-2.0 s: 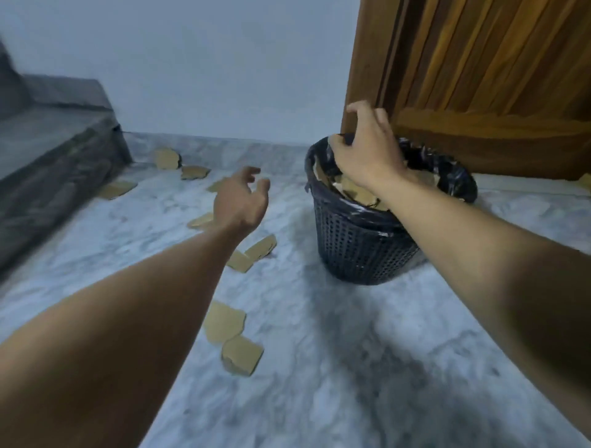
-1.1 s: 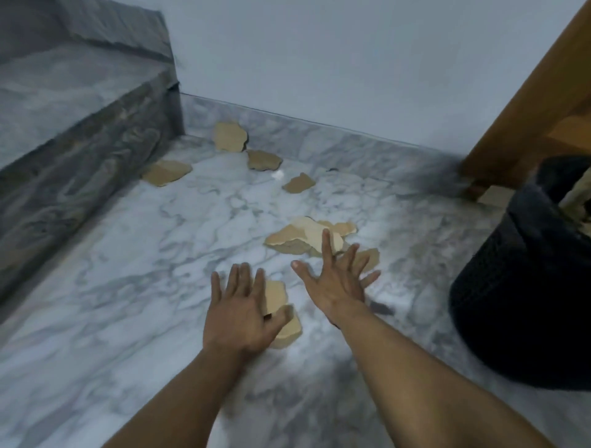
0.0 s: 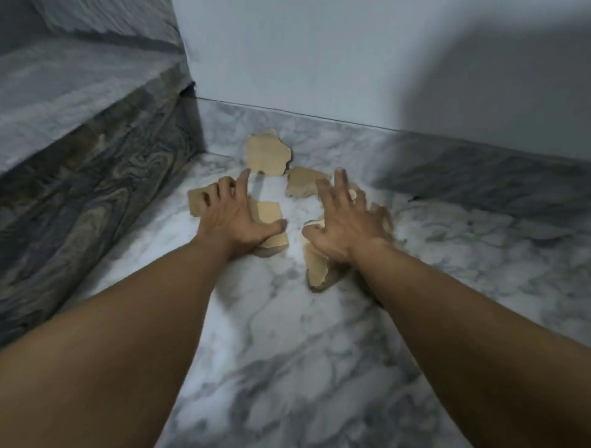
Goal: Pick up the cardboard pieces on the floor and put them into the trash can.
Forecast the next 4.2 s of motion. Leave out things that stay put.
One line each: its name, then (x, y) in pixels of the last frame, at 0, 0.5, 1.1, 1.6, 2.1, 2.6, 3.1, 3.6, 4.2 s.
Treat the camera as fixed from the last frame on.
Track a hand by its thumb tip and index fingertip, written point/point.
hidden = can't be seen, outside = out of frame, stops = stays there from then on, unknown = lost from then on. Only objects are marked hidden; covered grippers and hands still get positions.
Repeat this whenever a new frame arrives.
pair of tan cardboard scraps: (268, 226) (285, 228) (356, 370) outside hidden hidden hidden hidden hidden
small tan cardboard scraps: (385, 222) (449, 309) outside hidden hidden hidden hidden hidden hidden
bunch of large pale cardboard pieces: (319, 259) (319, 258) (412, 403) outside hidden hidden hidden hidden hidden
flat brown cardboard piece: (201, 199) (216, 200) (240, 343) outside (421, 430) (414, 408) (407, 390) (304, 267) (263, 227)
small brown cardboard piece: (342, 215) (316, 205) (406, 346) outside outside outside outside (415, 282) (359, 208)
small dark cardboard piece: (306, 182) (306, 182) (306, 182) (306, 182) (306, 182) (306, 182) (306, 182) (306, 182) (293, 190)
left hand: (286, 220)/(242, 166) (301, 218)/(269, 181) (343, 320)/(311, 304) (502, 391)/(437, 387) unknown
right hand: (306, 224)/(320, 180) (306, 235)/(321, 203) (402, 390)/(444, 357) outside unknown

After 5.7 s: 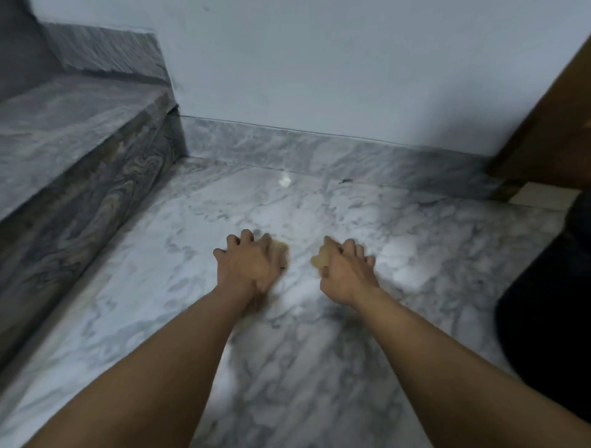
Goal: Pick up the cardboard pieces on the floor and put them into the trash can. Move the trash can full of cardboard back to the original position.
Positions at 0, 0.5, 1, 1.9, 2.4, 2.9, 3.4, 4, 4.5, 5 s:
black mesh trash can with liner: (549, 314) (549, 314) (549, 314) (549, 314) (549, 314) outside outside hidden hidden hidden
squarish tan cardboard piece: (275, 254) (282, 303) (278, 317) (327, 370) outside hidden hidden hidden hidden hidden
small dark cardboard piece: (320, 259) (344, 303) (357, 323) (387, 324) outside hidden hidden hidden hidden hidden
left hand: (280, 250)/(266, 239) (301, 308)/(262, 287) (307, 321)/(250, 296) (354, 376)/(298, 334) outside outside outside unknown
right hand: (324, 269)/(328, 237) (338, 306)/(356, 281) (347, 326)/(371, 310) (397, 287)/(401, 285) outside outside outside unknown

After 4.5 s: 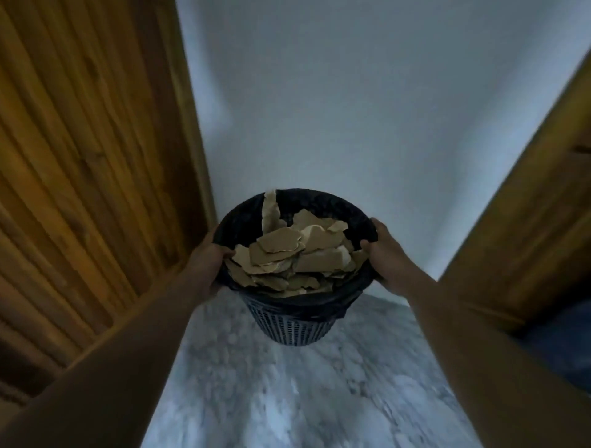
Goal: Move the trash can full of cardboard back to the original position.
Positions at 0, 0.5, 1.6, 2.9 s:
black mesh trash can with liner: (295, 266) (480, 248) hidden hidden
left hand: (234, 256)/(233, 229) (443, 201)/(451, 175) unknown
right hand: (364, 246)/(356, 224) outside unknown

